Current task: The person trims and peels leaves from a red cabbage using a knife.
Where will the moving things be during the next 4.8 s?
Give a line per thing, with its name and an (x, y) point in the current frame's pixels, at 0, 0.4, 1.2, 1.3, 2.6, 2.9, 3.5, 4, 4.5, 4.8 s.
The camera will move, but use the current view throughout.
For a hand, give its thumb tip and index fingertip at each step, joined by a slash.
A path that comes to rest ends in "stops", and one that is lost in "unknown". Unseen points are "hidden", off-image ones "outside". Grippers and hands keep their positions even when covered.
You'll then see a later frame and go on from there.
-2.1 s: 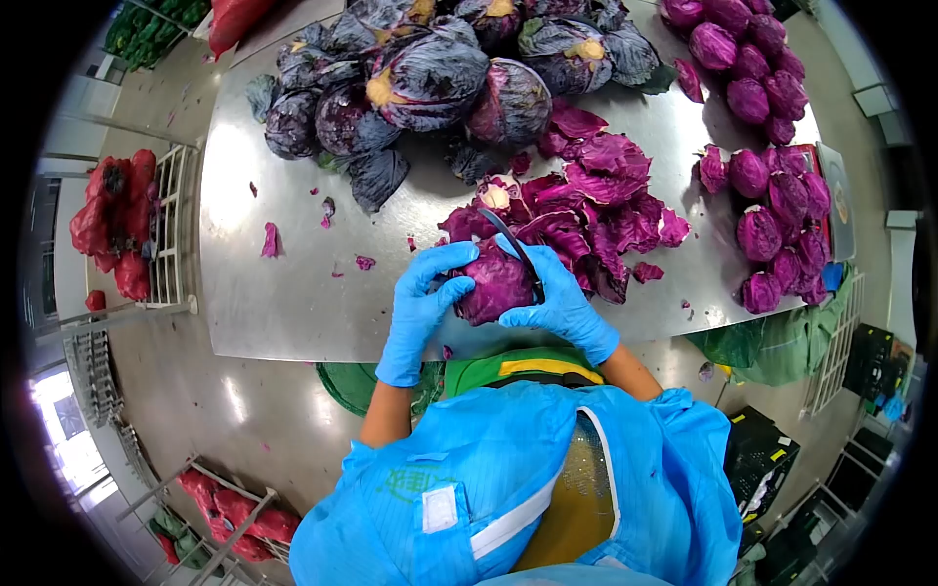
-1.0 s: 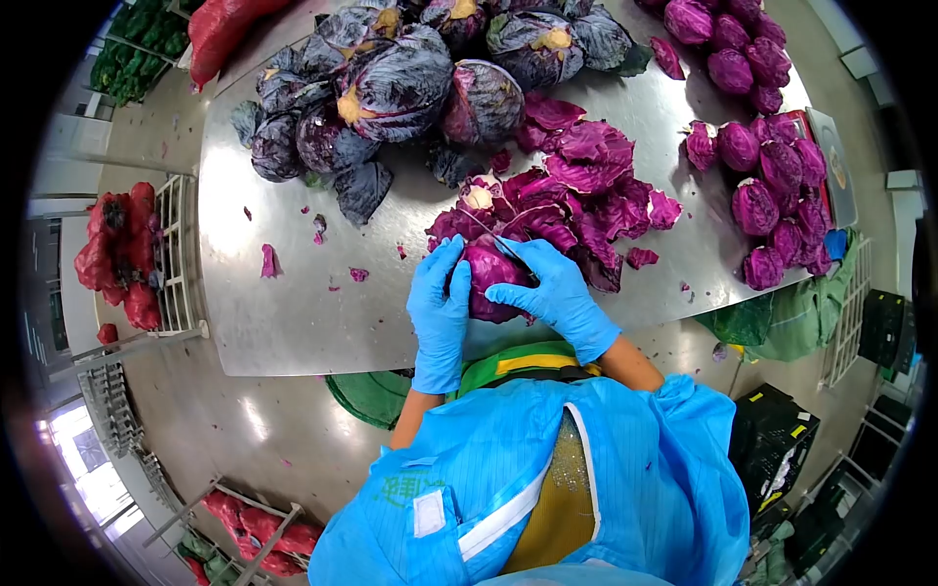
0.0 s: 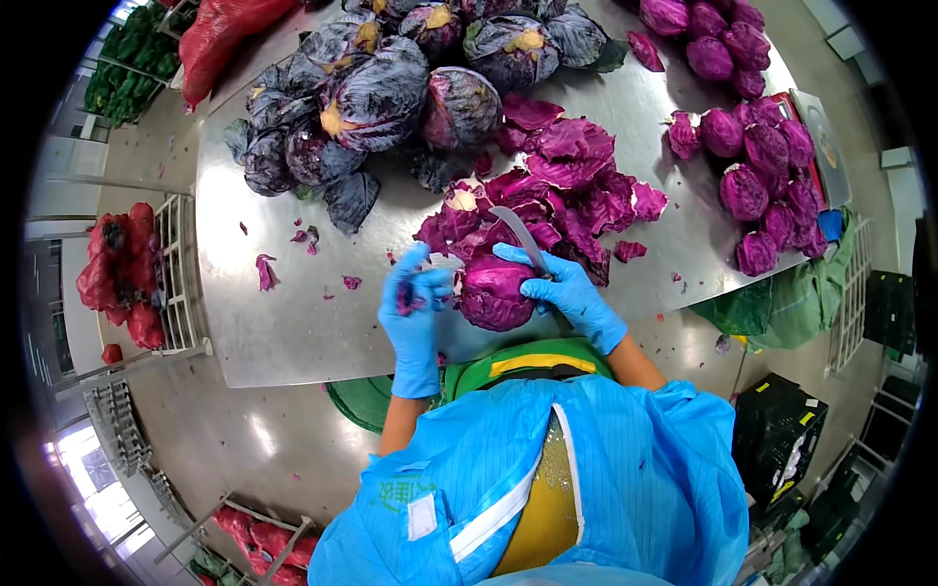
peeled red cabbage head: (495, 292) (497, 289) (455, 282) (457, 278) (428, 303) (422, 305) (433, 302) (436, 297) (428, 295) (422, 292)
curved knife: (531, 249) (540, 258) (475, 285) (476, 279) (445, 296) (440, 294) (431, 290) (444, 266) (460, 230) (436, 260)
left hand: (436, 278)/(407, 249) (501, 327)/(468, 247) (483, 311)/(422, 260) (483, 310)/(424, 256) (456, 320)/(388, 284) (454, 320)/(391, 283) (464, 322)/(395, 284) (464, 318)/(392, 281) (461, 317)/(386, 271) (453, 315)/(386, 271)
right hand: (520, 291)/(506, 252) (534, 268)/(507, 251) (507, 286)/(491, 254) (503, 275)/(489, 245) (451, 305)/(463, 298) (446, 306)/(457, 297) (463, 291)/(468, 286) (464, 289)/(470, 284) (451, 296)/(474, 217) (447, 284)/(442, 243)

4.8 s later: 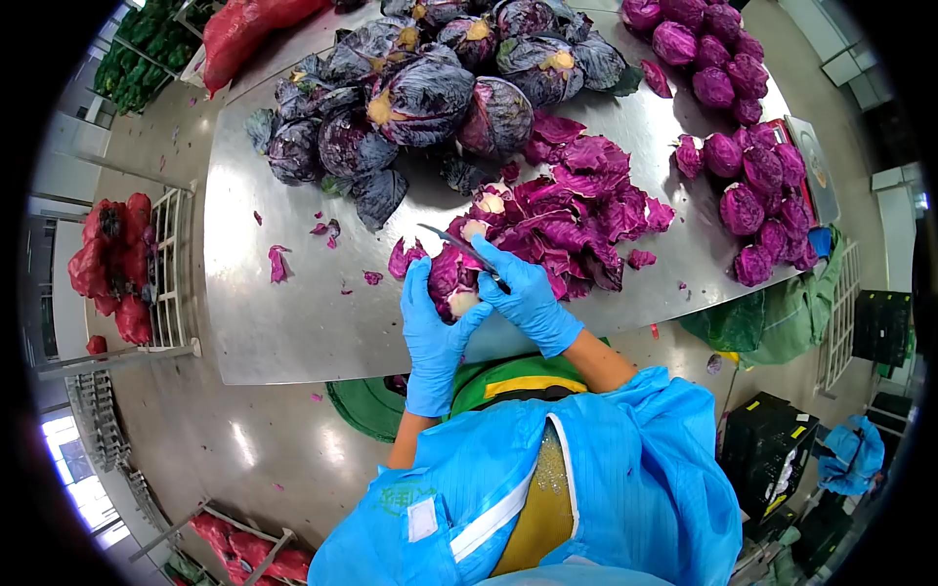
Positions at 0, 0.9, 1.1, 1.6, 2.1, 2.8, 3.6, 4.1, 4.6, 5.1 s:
peeled red cabbage head: (456, 284) (440, 274) (447, 274) (426, 282) (425, 273) (415, 281) (409, 283) (437, 268) (430, 274) (446, 242)
curved knife: (472, 253) (455, 246) (460, 251) (538, 194) hidden hidden (482, 253) (485, 239) (489, 225) (492, 210)
left hand: (483, 309)/(420, 262) (446, 303)/(415, 246) (452, 306)/(422, 246) (429, 317)/(406, 254) (420, 299)/(412, 233) (410, 314)/(402, 250) (415, 317)/(392, 254) (461, 311)/(416, 240) (451, 290)/(413, 241) (456, 279)/(418, 200)
right hand: (481, 277)/(480, 237) (448, 286)/(463, 243) (466, 284)/(470, 248) (561, 216)/(549, 185) (432, 283)/(446, 251) (504, 189)/(511, 157) (483, 279)/(477, 269) (454, 288)/(453, 246) (497, 224)/(500, 216) (474, 239)/(470, 225)

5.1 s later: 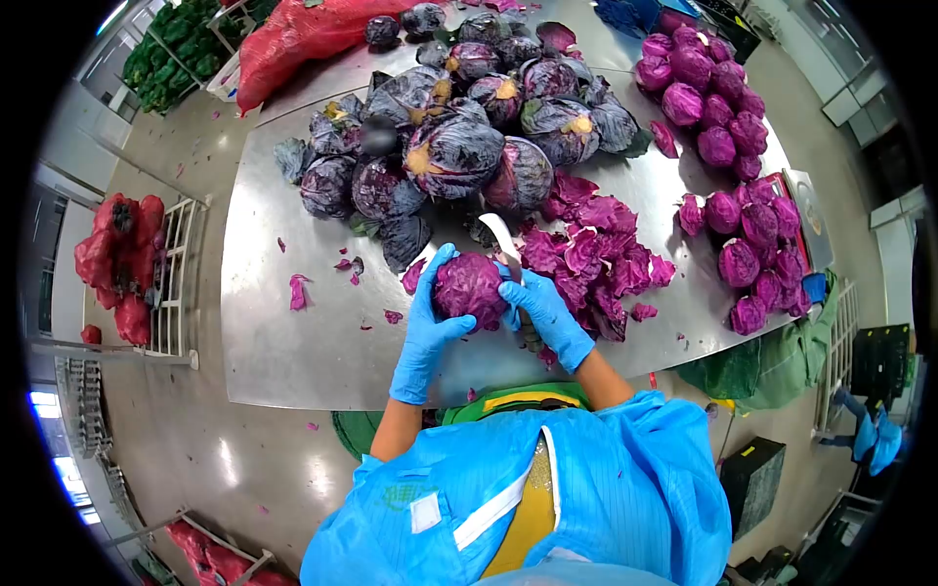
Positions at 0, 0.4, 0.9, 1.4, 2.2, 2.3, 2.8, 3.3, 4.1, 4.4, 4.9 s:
peeled red cabbage head: (471, 290) (468, 293) (466, 293) (463, 299) (471, 290) (468, 292) (494, 292) (499, 297) (504, 300) (499, 297) (505, 292)
curved knife: (513, 264) (501, 268) (500, 269) (481, 276) (506, 266) (502, 268) (503, 273) (525, 278) (526, 285) (501, 302) (507, 293)
left hand: (480, 325)/(447, 250) (467, 326)/(432, 274) (454, 320)/(435, 297) (443, 296)/(436, 290) (381, 319)/(370, 312) (413, 309)/(390, 285) (493, 303)/(475, 246) (506, 324)/(475, 265) (507, 325)/(494, 262) (511, 317)/(493, 263) (522, 319)/(496, 259)
right hand: (496, 289)/(491, 276) (477, 304)/(492, 269) (475, 304)/(491, 273) (463, 323)/(480, 274) (481, 302)/(493, 274) (478, 304)/(491, 275) (498, 316)/(499, 255) (511, 308)/(524, 274) (517, 310)/(520, 272) (519, 307)/(511, 267) (530, 294)/(529, 261)

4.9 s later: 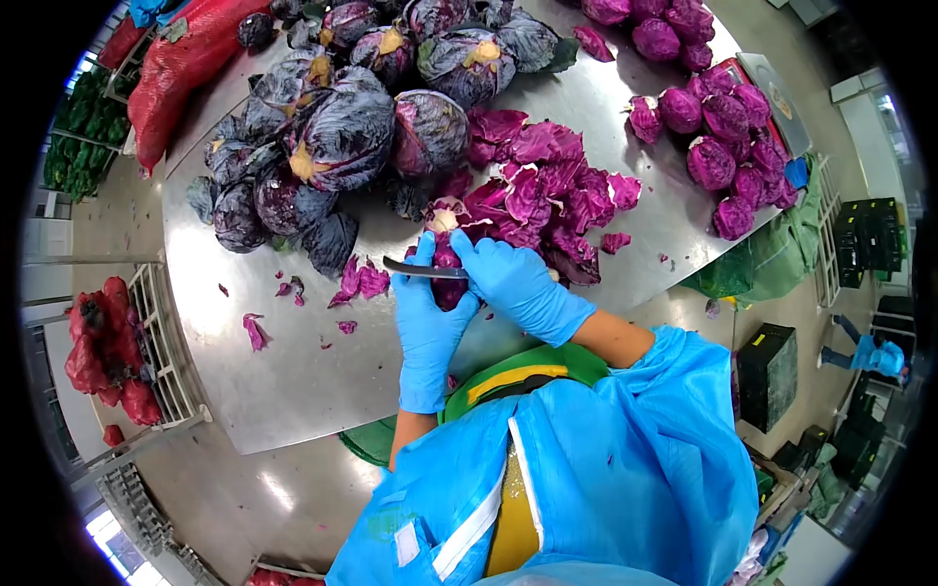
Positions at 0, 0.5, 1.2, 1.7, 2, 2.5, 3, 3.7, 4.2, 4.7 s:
peeled red cabbage head: (447, 272) (451, 274) (442, 276) (434, 281) (434, 289) (438, 296) (442, 295) (447, 299) (451, 297) (434, 304)
curved knife: (450, 272) (470, 252) (453, 233) (491, 236) (461, 252) (455, 275) (458, 242) (464, 297) (545, 226) (459, 272)
left hand: (476, 296)/(426, 238) (460, 294)/(411, 242) (460, 293)/(403, 261) (451, 292)/(393, 271) (458, 306)/(381, 270) (456, 315)/(409, 262) (456, 316)/(411, 263) (482, 320)/(424, 276) (471, 316)/(422, 275) (465, 325)/(409, 280)
right hand: (477, 264)/(464, 229) (492, 262)/(472, 222) (450, 273)/(461, 250) (516, 258)/(505, 230) (452, 294)/(455, 246) (456, 291)/(445, 260) (454, 284)/(456, 266) (478, 300)/(475, 273) (548, 248)/(546, 224) (457, 308)/(446, 268)

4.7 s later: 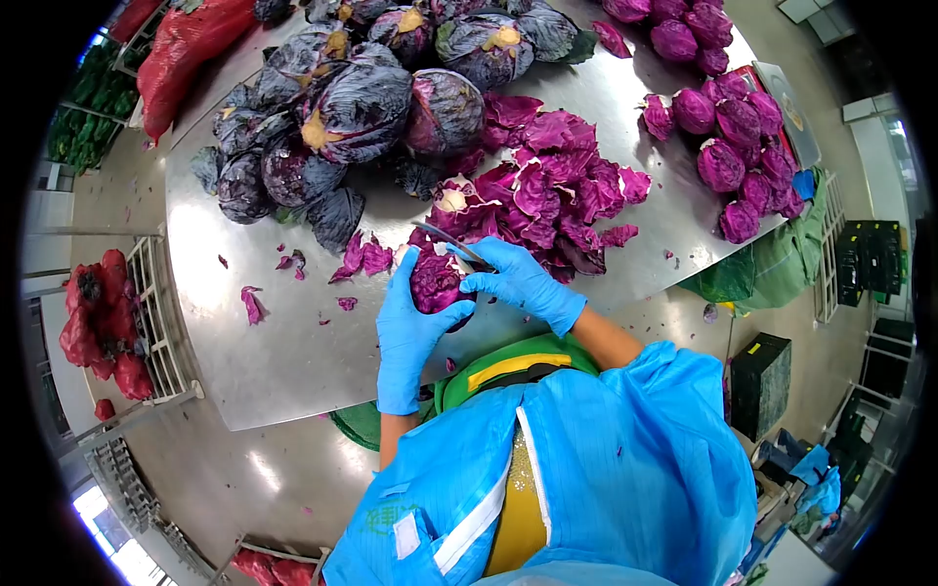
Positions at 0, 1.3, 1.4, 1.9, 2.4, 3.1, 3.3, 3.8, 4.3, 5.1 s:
peeled red cabbage head: (438, 283) (427, 318) (428, 316) (412, 297) (422, 300) (438, 324) stops
curved knife: (466, 252) (433, 264) (434, 261) (442, 288) (450, 243) (456, 285) (445, 293) (458, 274) (456, 263) (454, 253)
left hand: (469, 306)/(414, 257) (382, 305)/(412, 276) (395, 314)/(402, 278) (415, 318)/(367, 278) (427, 323)/(379, 276) (411, 319)/(403, 289) (410, 317)/(405, 289) (420, 317)/(404, 289) (421, 317)/(403, 292) (430, 318)/(439, 291)
right hand: (462, 288)/(453, 248) (438, 309)/(423, 262) (441, 308)/(423, 264) (437, 306)/(432, 250) (436, 301)/(448, 272) (454, 303)/(439, 275) (454, 298)/(435, 273) (455, 305)/(437, 275) (442, 280)/(436, 253) (440, 295)/(433, 250)

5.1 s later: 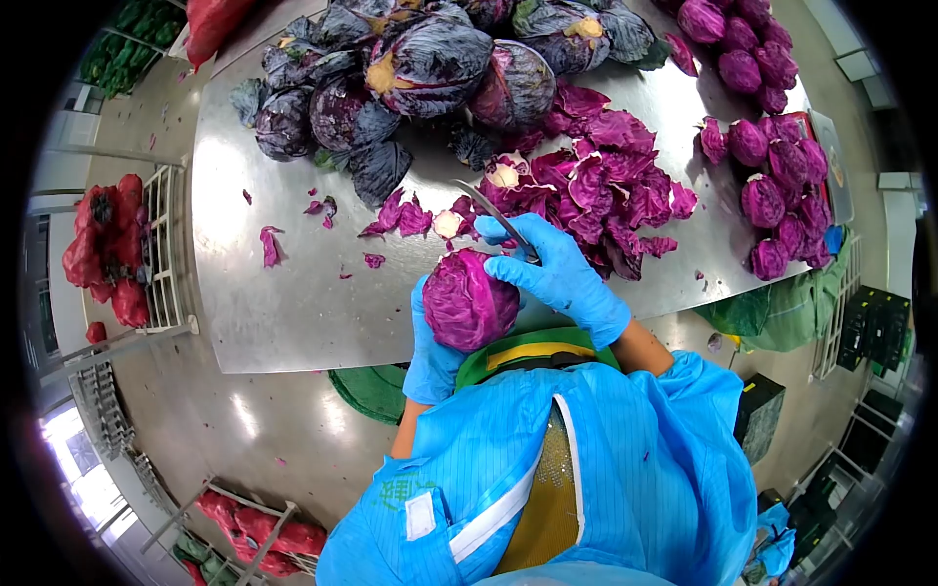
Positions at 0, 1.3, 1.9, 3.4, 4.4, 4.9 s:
peeled red cabbage head: (471, 299) (447, 288) (463, 287) (479, 290) (446, 273) (441, 271)
curved knife: (509, 229) (512, 291) (524, 296) (536, 295) (487, 259) (466, 264)
left hand: (467, 291)/(479, 265) (406, 314)/(415, 252) (435, 312)/(425, 238) (462, 311)/(451, 233) (467, 280)/(417, 247) (467, 278)/(409, 244)
right hand: (488, 269)/(485, 221) (515, 307)/(521, 294) (529, 301)/(538, 357) (540, 308)/(552, 351) (504, 280)/(504, 253) (490, 273)/(484, 240)

